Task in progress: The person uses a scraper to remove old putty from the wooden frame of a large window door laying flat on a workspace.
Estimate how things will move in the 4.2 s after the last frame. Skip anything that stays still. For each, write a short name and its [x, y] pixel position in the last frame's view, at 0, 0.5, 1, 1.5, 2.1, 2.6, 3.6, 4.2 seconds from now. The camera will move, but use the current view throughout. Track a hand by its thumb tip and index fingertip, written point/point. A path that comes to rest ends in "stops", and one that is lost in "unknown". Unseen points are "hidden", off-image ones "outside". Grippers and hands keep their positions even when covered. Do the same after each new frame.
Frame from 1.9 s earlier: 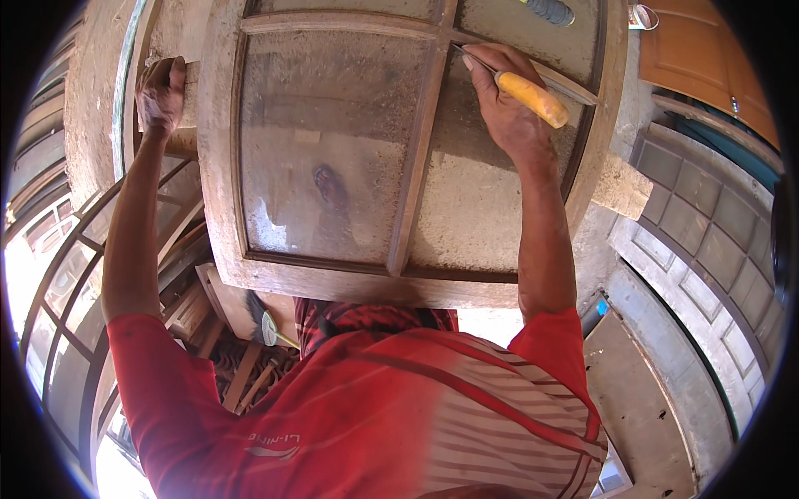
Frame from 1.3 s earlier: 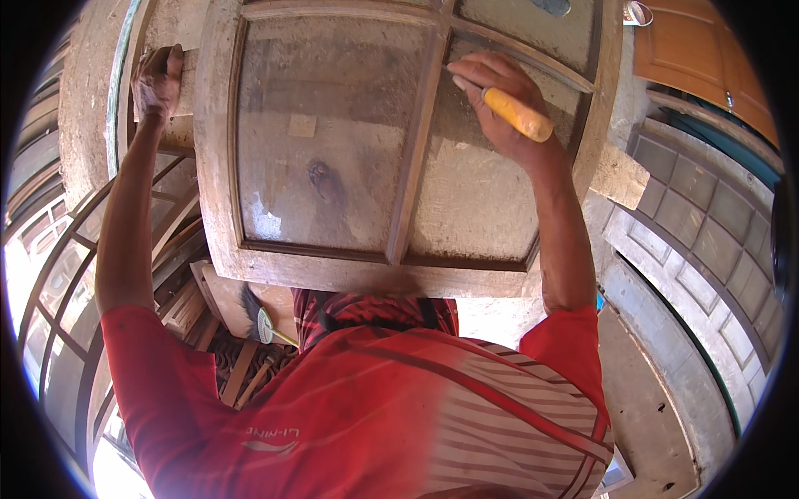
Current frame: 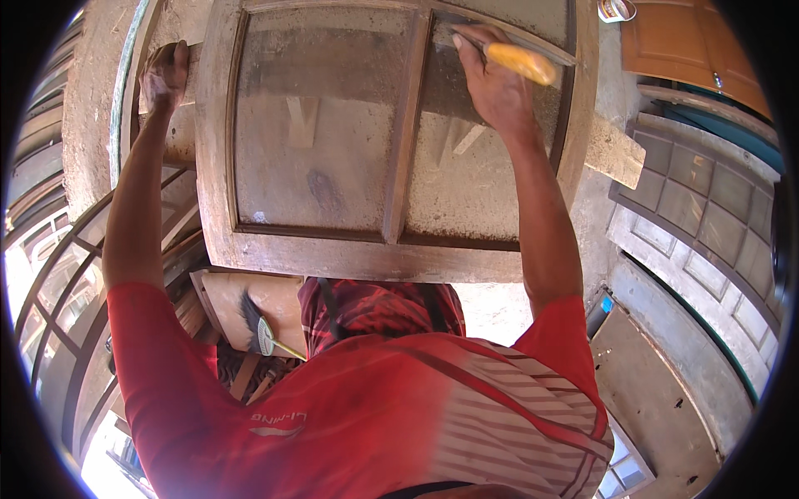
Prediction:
putty scraper with yellow wooden handle: [502, 54] [482, 95] [443, 267] [451, 270] [451, 106] [457, 30] [444, 55] [423, 193]
right hand: [460, 41]/[458, 32] [446, 74]/[438, 57] [429, 244]/[415, 215] [440, 264]/[433, 227] [456, 78]/[472, 51] [459, 36]/[460, 36] [459, 61]/[461, 64] [432, 209]/[431, 201]

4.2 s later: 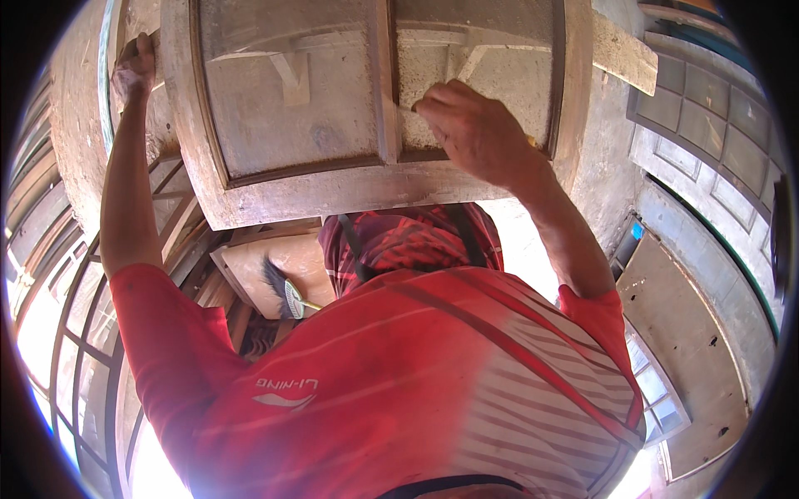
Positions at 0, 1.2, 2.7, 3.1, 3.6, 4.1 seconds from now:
putty scraper with yellow wooden handle: [421, 110] outside [420, 28] [416, 158] [413, 131] [406, 152]
right hand: [434, 126]/[430, 117] outside [436, 57]/[431, 55] [436, 172]/[425, 159] [433, 151]/[426, 134] [429, 180]/[419, 153]

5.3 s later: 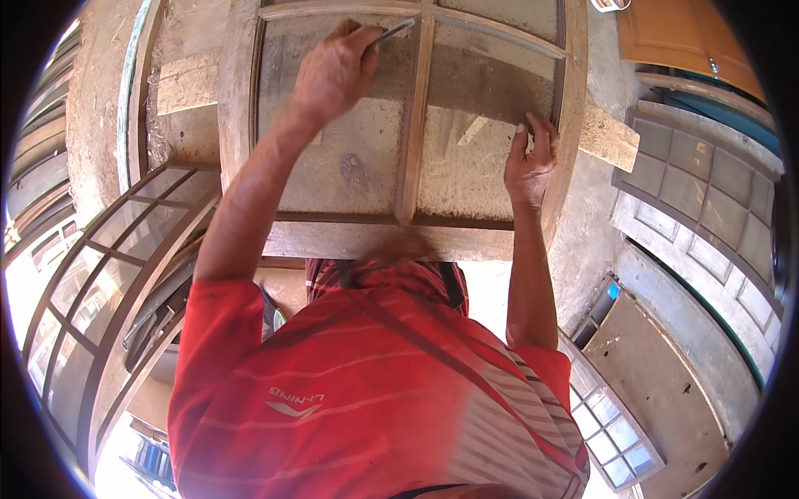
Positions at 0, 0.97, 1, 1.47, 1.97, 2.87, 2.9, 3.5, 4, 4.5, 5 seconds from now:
putty scraper with yellow wooden handle: [385, 35] [395, 20] [394, 20] [395, 19] [397, 17] hidden hidden hidden hidden [395, 42] [395, 56]
left hand: [374, 48]/[376, 35] [391, 24]/[387, 16] [392, 24]/[388, 16] [391, 21]/[388, 15] [392, 22]/[392, 12] [392, 30]/[396, 18] [392, 25]/[397, 13] [399, 20]/[408, 7] [399, 23]/[406, 11] [389, 44]/[391, 32] [394, 23]/[402, 7]

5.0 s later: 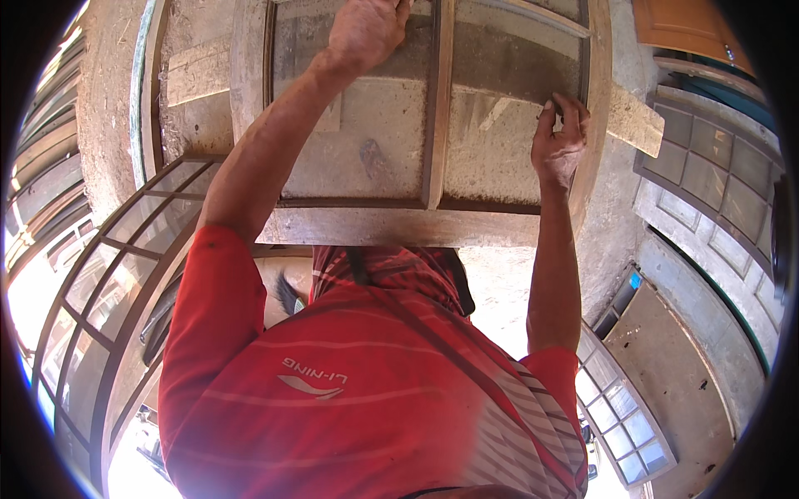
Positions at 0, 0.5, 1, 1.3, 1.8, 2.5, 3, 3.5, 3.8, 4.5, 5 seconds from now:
putty scraper with yellow wooden handle: [416, 35] [417, 50] [418, 66] [419, 119] [421, 195] [413, 5] outside [370, 78] [373, 171] [397, 156] [350, 119]
left hand: [413, 1]/outside outside [414, 72]/[415, 60] [405, 127]/[413, 118] [395, 204]/[400, 202] [405, 13]/[407, 4] [418, 3]/outside [394, 73]/[413, 64] [402, 170]/[414, 164] [382, 158]/[384, 153] [400, 138]/[411, 124]
right hand: [549, 106]/[555, 95] [550, 105]/[556, 94] [548, 102]/[557, 93] [546, 100]/[557, 91] [547, 98]/[556, 89] [548, 106]/[556, 95] [550, 108]/[558, 97] [547, 104]/[555, 95] [548, 102]/[556, 92] [501, 125]/[516, 95] [426, 143]/[420, 134]

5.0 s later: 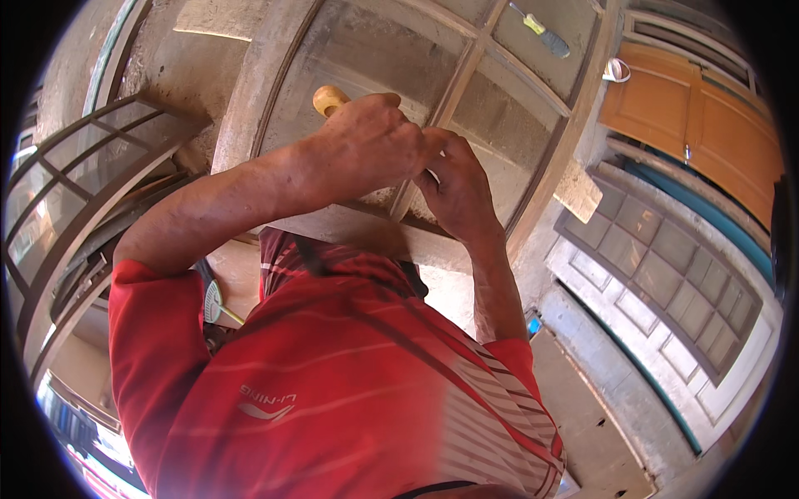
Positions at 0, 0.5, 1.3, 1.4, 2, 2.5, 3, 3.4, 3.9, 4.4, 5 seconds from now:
putty scraper with yellow wooden handle: [356, 119] [446, 98] [517, 24] [517, 27] [526, 30] [522, 23] [519, 38] [521, 26] [490, 105] [503, 23] [465, 36]
left hand: [394, 152]/[410, 143] [458, 121]/[447, 85] [217, 134]/[203, 118] [217, 130]/[203, 116] stops
right hand: [415, 164]/[415, 154] [437, 144]/[435, 138] [482, 33]/[480, 29] [481, 33]/[477, 28] [480, 40]/[482, 33] [487, 30]/[484, 26] [484, 48]/[482, 42] [488, 34]/[487, 27] [457, 99]/[453, 89] [481, 38]/[490, 36] [465, 63]/[467, 60]

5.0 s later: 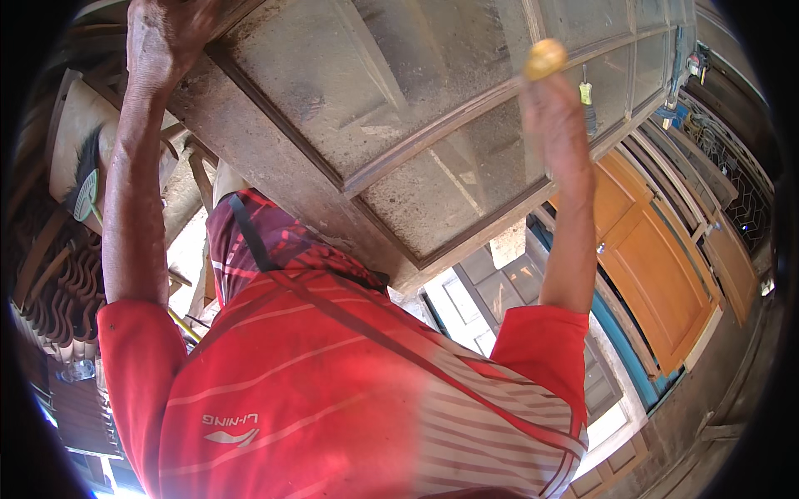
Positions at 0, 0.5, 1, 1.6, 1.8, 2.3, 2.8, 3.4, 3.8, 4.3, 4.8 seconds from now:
putty scraper with yellow wooden handle: [543, 62] [556, 93] [545, 109] [541, 119] [531, 127] [456, 187] [421, 215] [464, 134] [394, 166] [417, 151] [360, 211]
right hand: [523, 82]/[524, 80] [521, 77]/[516, 65] [510, 95]/[511, 89] [508, 102]/[509, 92] [501, 110]/[501, 98] [424, 160]/[426, 139] [371, 205]/[373, 193] [445, 137]/[444, 123] [395, 173]/[386, 160] [410, 162]/[404, 145] [378, 190]/[373, 179]

